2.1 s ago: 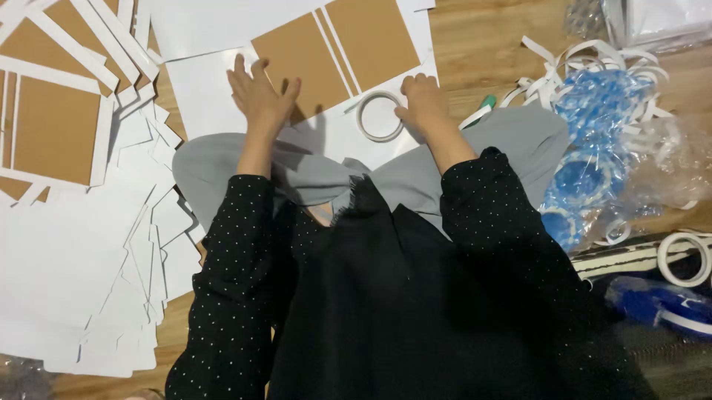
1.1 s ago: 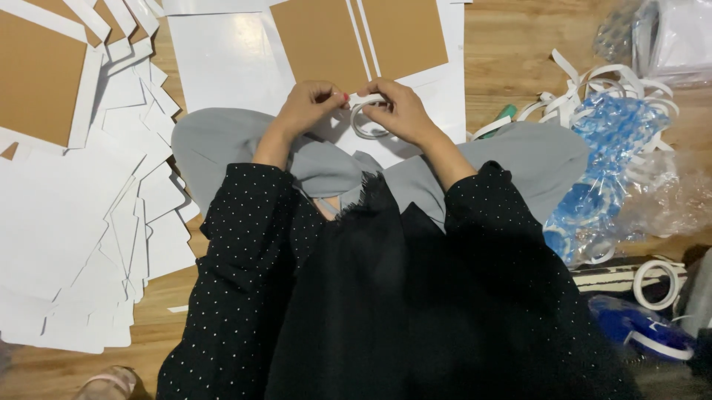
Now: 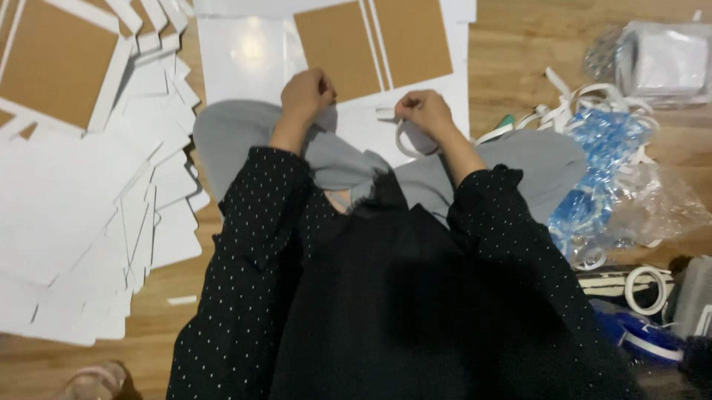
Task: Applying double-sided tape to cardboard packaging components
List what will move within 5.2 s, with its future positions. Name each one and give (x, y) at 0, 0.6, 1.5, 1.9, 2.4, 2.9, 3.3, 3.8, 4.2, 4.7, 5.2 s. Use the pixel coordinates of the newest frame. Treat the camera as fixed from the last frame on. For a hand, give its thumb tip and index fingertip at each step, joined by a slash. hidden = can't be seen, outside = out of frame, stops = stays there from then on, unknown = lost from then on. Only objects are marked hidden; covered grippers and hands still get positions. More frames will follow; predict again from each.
white double-sided tape roll: (417, 133) (375, 127) (374, 129) (373, 130) (374, 132) (445, 102) (487, 91) (484, 99) stops
left hand: (326, 95)/(327, 92) (311, 99)/(328, 98) (329, 111)/(328, 95) (326, 109)/(327, 96) (323, 104)/(324, 88) (322, 108)/(322, 87) (325, 114)/(321, 92) stops
right hand: (397, 111)/(400, 111) (344, 106)/(349, 106) (347, 105)/(352, 105) (348, 105)/(351, 105) (349, 105)/(357, 109) (410, 83)/(416, 81) (467, 74)/(468, 77) (472, 76)/(465, 81) (467, 81)/(468, 80) (467, 82)/(472, 74) (471, 81)/(474, 71)

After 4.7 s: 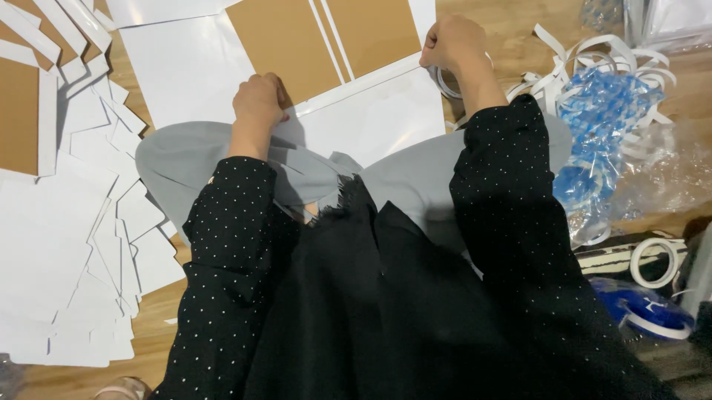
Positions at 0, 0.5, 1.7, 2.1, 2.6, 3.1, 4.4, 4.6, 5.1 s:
white double-sided tape roll: (458, 76) (462, 76) (462, 78) (463, 77) (464, 77) (465, 75) (482, 60) (452, 80) (433, 108)
left hand: (282, 120)/(278, 100) (283, 119)/(276, 100) (345, 152)/(336, 107) (327, 145)/(295, 111) (352, 132)/(340, 100) (385, 98)/(385, 73) (402, 88)/(399, 72) (399, 99)/(403, 71) (288, 91)/(249, 91)
right hand: (435, 62)/(439, 55) (439, 62)/(439, 53) (430, 56)/(428, 52) (430, 55)/(428, 52) (427, 57)/(426, 55) (425, 53)/(424, 54) (440, 20)/(453, 10) (438, 18)/(467, 15) (395, 95)/(409, 64)

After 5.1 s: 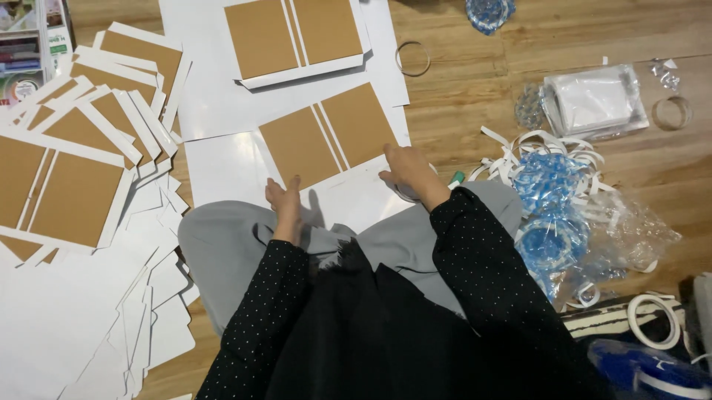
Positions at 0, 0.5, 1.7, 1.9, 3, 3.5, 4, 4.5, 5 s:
white double-sided tape roll: (412, 183) (413, 183) (405, 197) (394, 203) (354, 197) (350, 209) (352, 210) (351, 209) (399, 165)
brown cardboard cover with white flaps: (329, 137) (327, 137) (260, 136) (248, 135) (314, 124) stops
left hand: (298, 178)/(268, 180) (287, 177)/(266, 188) (203, 168)/(208, 162) (156, 162)/(159, 139) (317, 191)/(318, 188) (312, 197)/(318, 190) (311, 197)/(317, 190) (322, 194)/(316, 188) (313, 195)/(315, 187)
right hand: (380, 175)/(389, 154) (381, 171)/(389, 156) (387, 186)/(387, 172) (370, 199)/(386, 185) (340, 189)/(339, 191) (330, 189)/(333, 191) (333, 187)/(335, 188) (334, 188)/(334, 189) (374, 163)/(377, 160)

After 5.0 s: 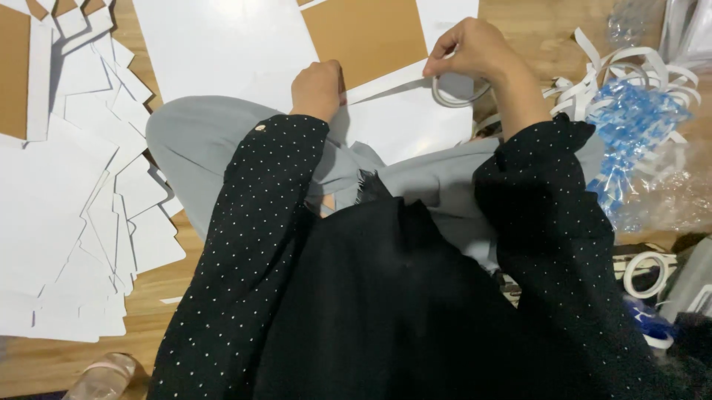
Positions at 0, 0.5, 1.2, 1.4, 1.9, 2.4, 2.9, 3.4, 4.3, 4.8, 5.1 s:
white double-sided tape roll: (459, 84) (466, 87) (462, 87) (462, 87) (458, 84) (484, 54) (460, 104) (456, 104) (413, 120) (381, 111) (385, 105)
brown cardboard cover with white flaps: (356, 9) (356, 9) (356, 9) (356, 9) (356, 9) (356, 9) (356, 9) outside outside stops
left hand: (327, 99)/(330, 87) (330, 99)/(335, 92) (327, 102)/(334, 94) (328, 100)/(334, 93) (396, 101)/(416, 68) (386, 98)/(409, 68) (401, 77)/(401, 52) outside/(272, 5) (344, 78)/(333, 66) (330, 86)/(328, 71) (331, 86)/(328, 71)
right hand: (425, 73)/(429, 69) (436, 70)/(443, 71) (438, 68)/(435, 68) (441, 67)/(439, 68) (431, 65)/(436, 66) (441, 48)/(435, 57) (433, 32)/(457, 33) (395, 88)/(430, 32) (390, 80)/(408, 93) (356, 91)/(355, 95) (350, 94)/(358, 94)

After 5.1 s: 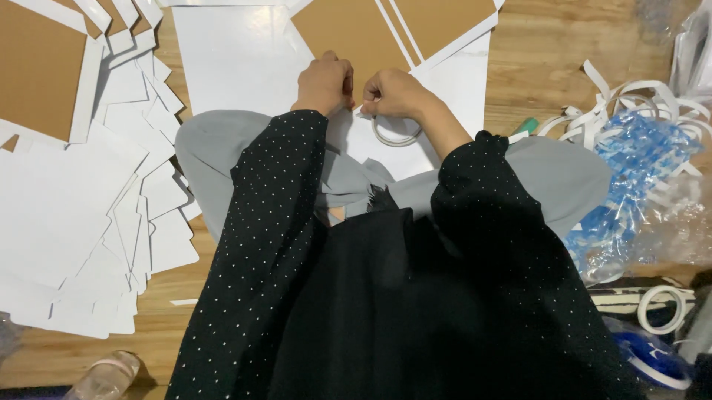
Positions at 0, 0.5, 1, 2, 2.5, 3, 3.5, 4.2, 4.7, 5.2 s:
white double-sided tape roll: (397, 123) (397, 122) (394, 123) (393, 124) (413, 113) (482, 69) (526, 38) (521, 49) stops
left hand: (348, 104)/(346, 90) (350, 103)/(347, 89) (346, 104)/(346, 91) (354, 114)/(343, 76) (340, 107)/(346, 76) (353, 121)/(338, 75) stops
right hand: (365, 111)/(372, 112) (361, 111)/(370, 111) (366, 107)/(370, 109) (371, 108)/(372, 109) (369, 110)/(374, 99) (451, 66)/(458, 56) (497, 36)/(508, 24) (496, 28)/(508, 28) (494, 28)/(502, 26) (502, 24)/(500, 26)

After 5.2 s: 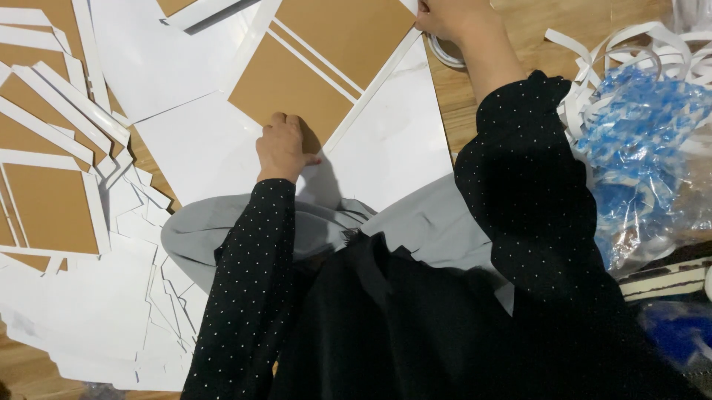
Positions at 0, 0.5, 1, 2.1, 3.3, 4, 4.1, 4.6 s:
white double-sided tape roll: (455, 44) (456, 45) (452, 46) (435, 110) (478, 68) (428, 147) stops
brown cardboard cover with white flaps: (315, 61) (315, 61) (315, 61) (315, 61) (315, 61) (315, 61) (315, 61) (307, 82)
left hand: (322, 163)/(291, 125) (321, 163)/(292, 126) (321, 162)/(292, 125) (333, 192)/(297, 168) (373, 135)/(387, 107) (301, 143)/(240, 131) (247, 141)/(211, 159) (263, 143)/(244, 144)
right hand: (430, 24)/(428, 28) (428, 22)/(430, 27) (424, 19)/(430, 23) (413, 84)/(410, 81) (421, 72)/(419, 73) (369, 145)/(381, 96) (374, 140)/(383, 92) (380, 141)/(391, 104)

